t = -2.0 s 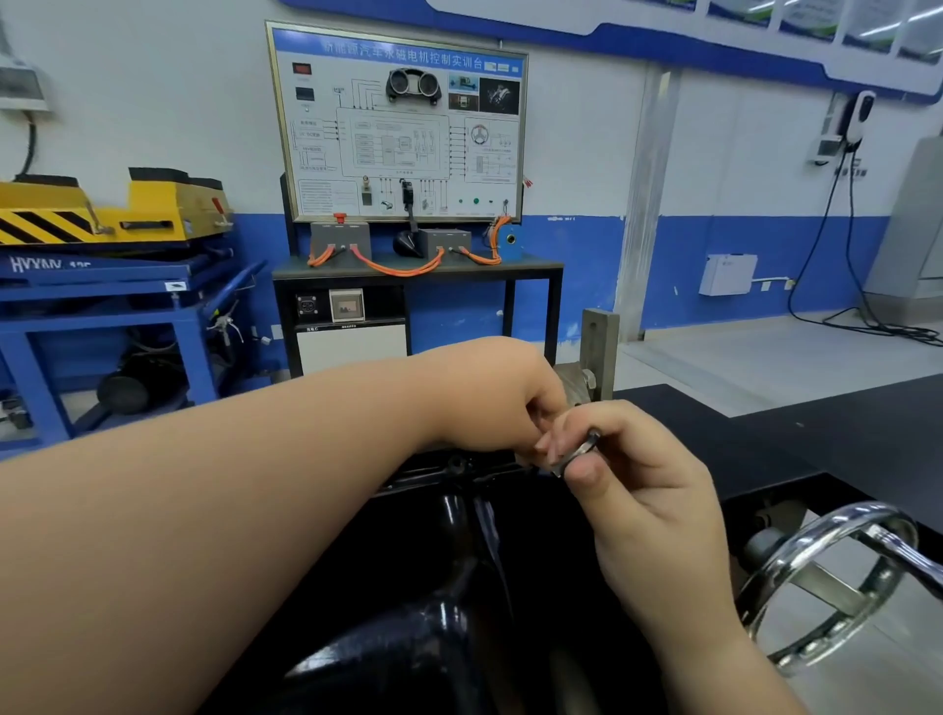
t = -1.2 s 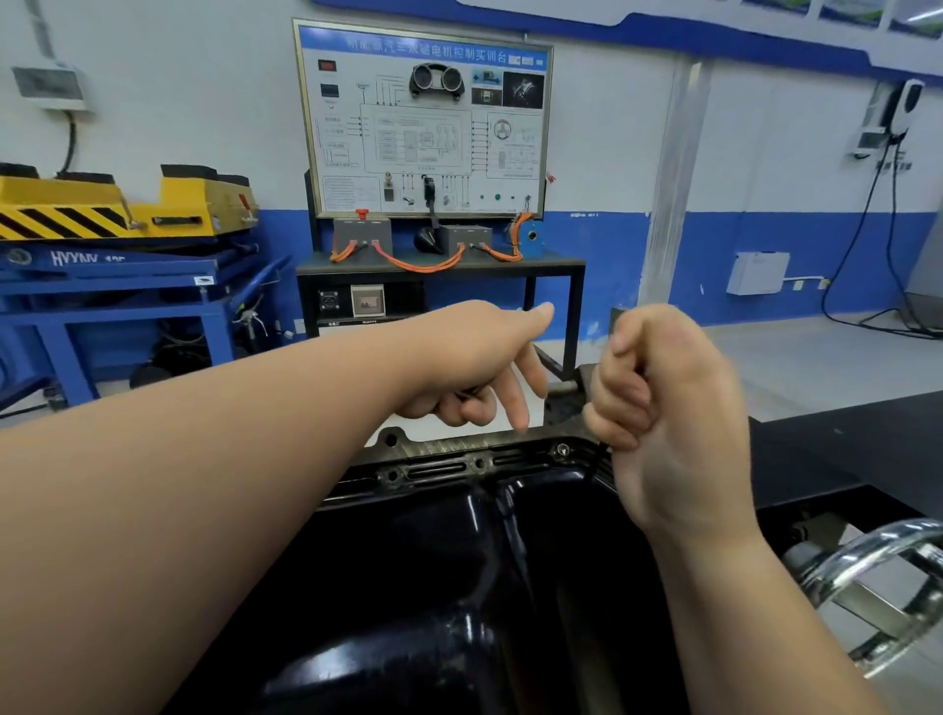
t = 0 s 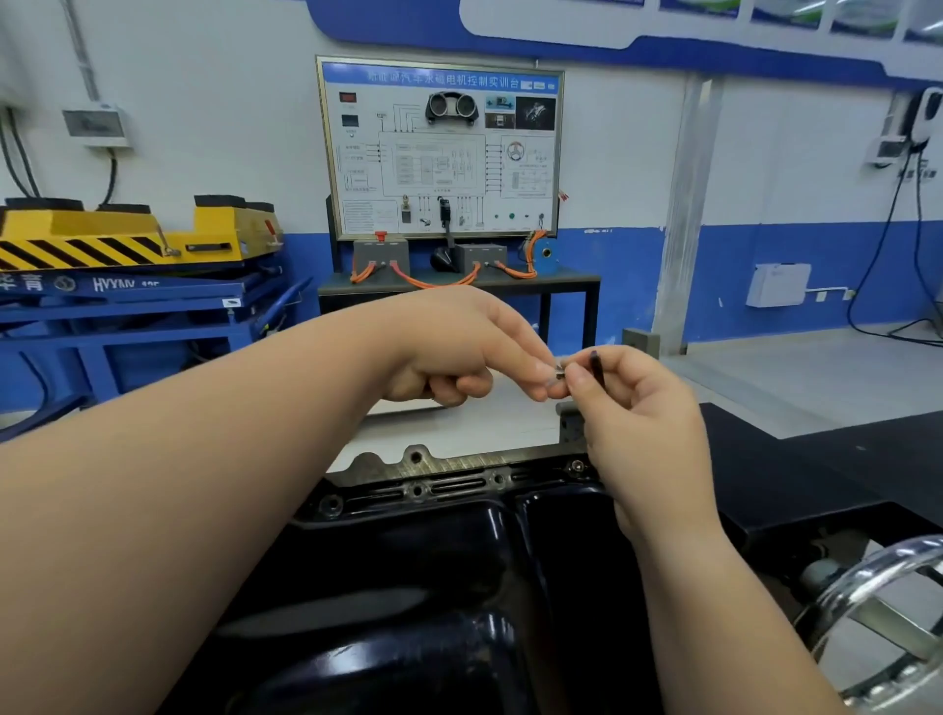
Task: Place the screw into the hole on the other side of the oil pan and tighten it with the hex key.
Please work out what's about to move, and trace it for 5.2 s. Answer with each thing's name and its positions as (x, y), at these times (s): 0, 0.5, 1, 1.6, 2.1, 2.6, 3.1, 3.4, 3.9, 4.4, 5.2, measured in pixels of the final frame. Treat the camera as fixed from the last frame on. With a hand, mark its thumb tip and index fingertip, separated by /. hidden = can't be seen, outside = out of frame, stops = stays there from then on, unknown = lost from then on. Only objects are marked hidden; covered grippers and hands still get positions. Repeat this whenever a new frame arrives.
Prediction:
black L-shaped hex key: (598, 374) (631, 367) (616, 415) (608, 414) (562, 413) (557, 403) (554, 407) (556, 405) (559, 417) stops
small silver socket screw: (560, 373) (493, 422) (502, 466) (509, 471) (504, 473) (502, 480) (510, 483) hidden hidden hidden hidden
left hand: (545, 381)/(548, 381) (502, 421)/(514, 419) (508, 470)/(528, 465) (515, 482)/(529, 474) (515, 481)/(512, 474) (503, 468)/(518, 473) (525, 483)/(512, 477) (527, 471)/(500, 473) (523, 475)/(502, 474) (520, 469)/(499, 480) (520, 465)/(498, 468)
right hand: (567, 364)/(557, 368) (604, 350)/(562, 370) (633, 342)/(571, 377) (650, 341)/(586, 375) (549, 376)/(536, 411) (522, 428)/(504, 442) (506, 444)/(500, 449) (484, 450)/(497, 444) (525, 445)/(515, 432) (507, 446)/(499, 424) (508, 448)/(507, 428)

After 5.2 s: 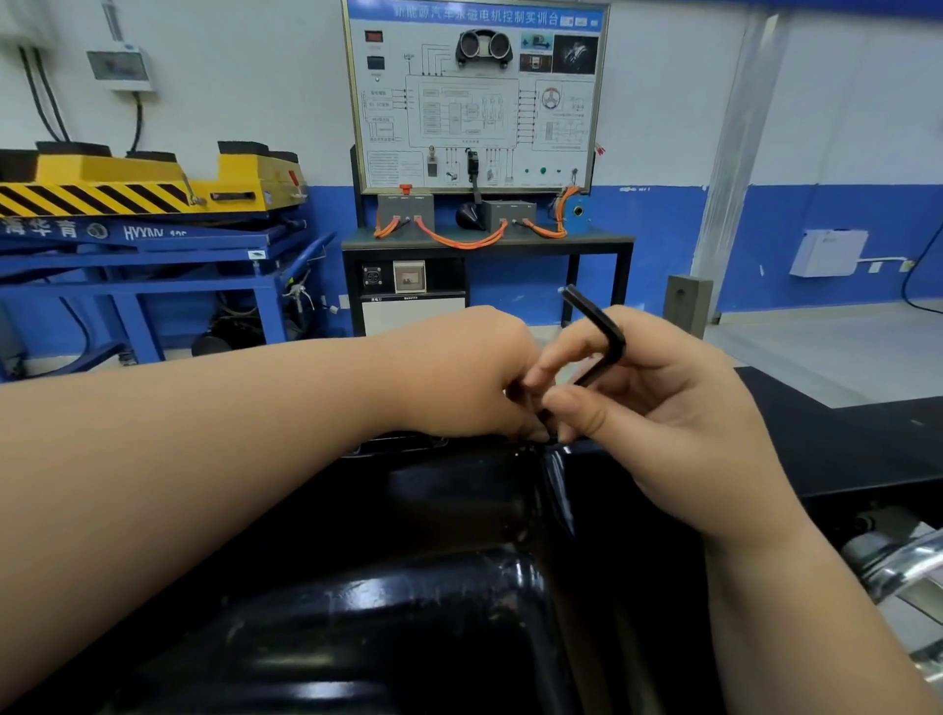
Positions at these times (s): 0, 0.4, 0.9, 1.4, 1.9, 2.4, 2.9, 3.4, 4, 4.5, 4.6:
black L-shaped hex key: (601, 363) (591, 377) (534, 414) (565, 421) (623, 403) (565, 396) (565, 396) (560, 361) (595, 389) (600, 386) (596, 392)
left hand: (548, 414)/(526, 414) (533, 417)/(513, 422) (522, 404)/(514, 405) (529, 407)/(503, 420) (554, 424)/(530, 423) (536, 400)/(505, 407) (536, 394)/(512, 401) (537, 403)/(517, 415) (532, 404)/(498, 416) (549, 413)/(534, 416) (543, 410)/(537, 422)
right hand: (540, 388)/(540, 368) (539, 411)/(537, 397) (536, 418)/(503, 366) (567, 411)/(528, 369) (543, 435)/(578, 405) (542, 412)/(516, 365) (535, 414)/(514, 350) (522, 406)/(532, 393) (544, 407)/(515, 374) (516, 417)/(555, 405) (511, 431)/(537, 408)

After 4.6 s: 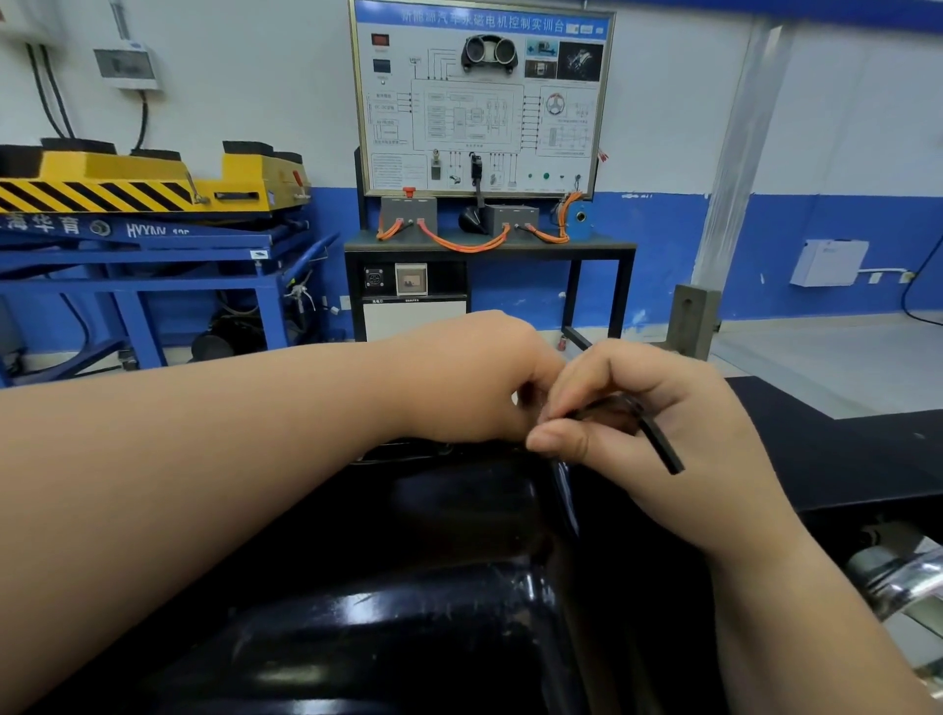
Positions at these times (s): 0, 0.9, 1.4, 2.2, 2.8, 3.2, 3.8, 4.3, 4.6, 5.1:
black L-shaped hex key: (607, 402) (594, 408) (613, 413) (577, 399) (600, 382) (605, 377) (601, 369) (626, 375) (607, 374) (597, 383)
left hand: (550, 418)/(544, 430) (557, 429)/(536, 429) (559, 433)/(541, 435) (549, 421)/(550, 420) (580, 434)/(564, 423) (576, 432)/(576, 432) (567, 428)/(562, 434) (573, 429)/(565, 422) (571, 429)/(565, 421) (573, 431)/(556, 416)
right hand: (520, 440)/(545, 417) (551, 433)/(524, 396) (526, 438)/(565, 416) (523, 427)/(537, 409) (534, 417)/(566, 406) (556, 407)/(543, 394) (571, 396)/(546, 371) (572, 396)/(550, 374) (566, 406)/(562, 390) (556, 406)/(541, 376)

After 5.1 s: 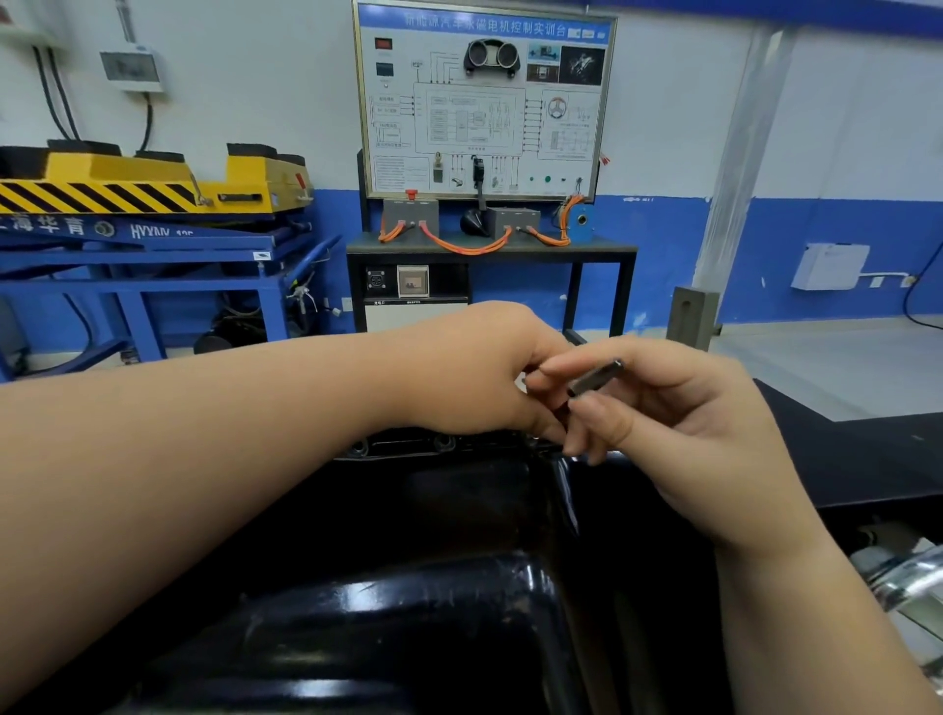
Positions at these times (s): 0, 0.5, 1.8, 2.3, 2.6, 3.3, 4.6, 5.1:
black L-shaped hex key: (597, 382) (627, 388) (612, 372) (612, 363) (600, 375) (599, 373) (575, 415) (557, 417)
left hand: (573, 430)/(556, 414) (574, 423)/(568, 421) (588, 434)/(581, 418) (572, 420)/(556, 425) (582, 434)/(576, 435) (575, 431)/(566, 430) (545, 427)/(542, 437) (545, 427)/(535, 433)
right hand: (557, 404)/(542, 374) (546, 412)/(570, 395) (547, 407)/(567, 388) (583, 385)/(548, 349) (545, 396)/(551, 389) (558, 396)/(539, 382) (572, 439)/(534, 403) (566, 463)/(530, 420)

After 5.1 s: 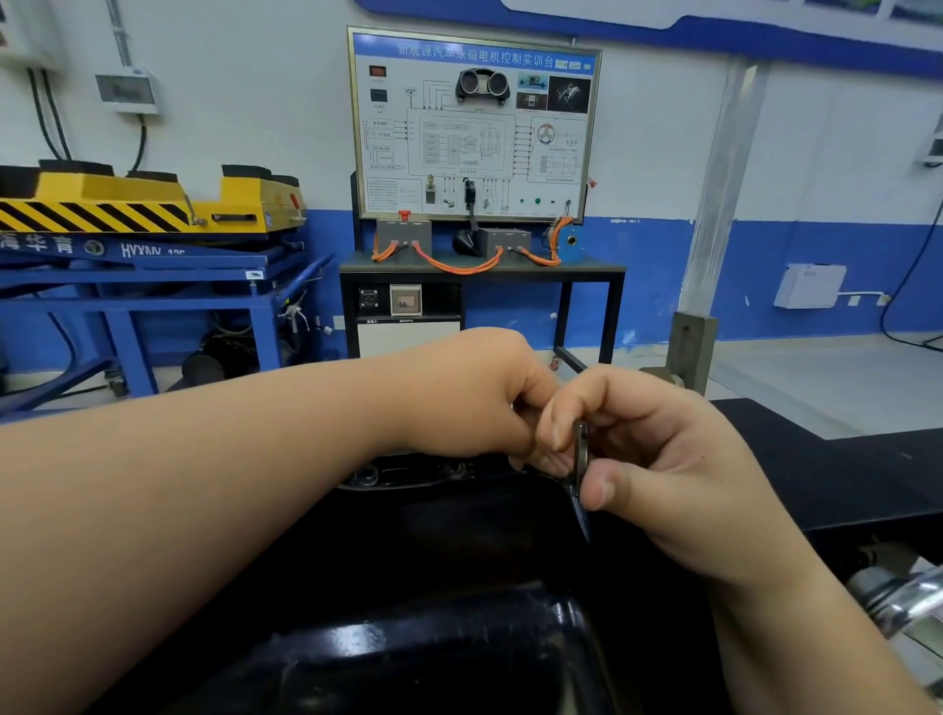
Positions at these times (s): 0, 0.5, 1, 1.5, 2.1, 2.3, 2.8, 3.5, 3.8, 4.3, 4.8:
black L-shaped hex key: (581, 447) (605, 381) (486, 344) (489, 374) (537, 335) (525, 343) (557, 368) (557, 356) (552, 359) (509, 377) (499, 394)
small silver socket screw: hidden hidden (422, 378) (426, 398) (482, 334) (475, 359) (459, 438) (465, 448) (464, 450) (463, 456) (459, 458)
left hand: (556, 452)/(550, 459) (526, 351)/(540, 387) (472, 245)/(478, 343) (482, 284)/(479, 377) (483, 356)/(489, 346) (471, 373)/(477, 366) (460, 453)/(482, 449) (464, 461)/(489, 457) (463, 458)/(486, 462) (462, 469)/(481, 473) (463, 469)/(481, 466)
right hand: (597, 494)/(550, 448) (569, 385)/(532, 396) (429, 378)/(431, 397) (435, 400)/(440, 423) (491, 348)/(485, 365) (486, 354)/(476, 371) (548, 300)/(498, 343) (572, 280)/(517, 328) (564, 279)/(511, 327) (520, 311)/(488, 365) (482, 343)/(478, 394)

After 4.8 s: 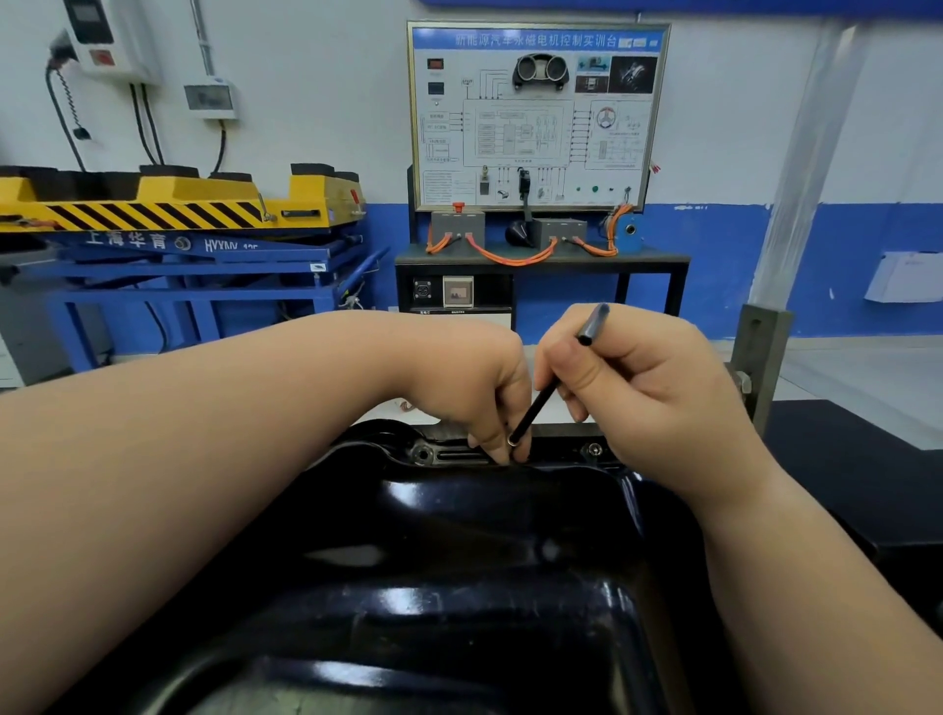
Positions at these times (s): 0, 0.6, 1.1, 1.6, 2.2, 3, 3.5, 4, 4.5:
black L-shaped hex key: (554, 383) (549, 370) (546, 363) (547, 381) (531, 389) (530, 373) (534, 383) (526, 394) (557, 381)
left hand: (515, 456)/(533, 454) (515, 451)/(509, 442) (511, 458)/(514, 455) (531, 453)/(539, 449) (515, 437)/(506, 439) (515, 456)/(503, 450) (509, 445)/(499, 440) (513, 447)/(511, 446) (524, 453)/(531, 441)
right hand: (538, 332)/(533, 383) (530, 383)/(496, 386) (520, 397)/(504, 399) (499, 408)/(533, 398) (533, 400)/(499, 390) (517, 400)/(500, 396) (496, 424)/(523, 404) (519, 417)/(494, 415) (508, 422)/(494, 393)

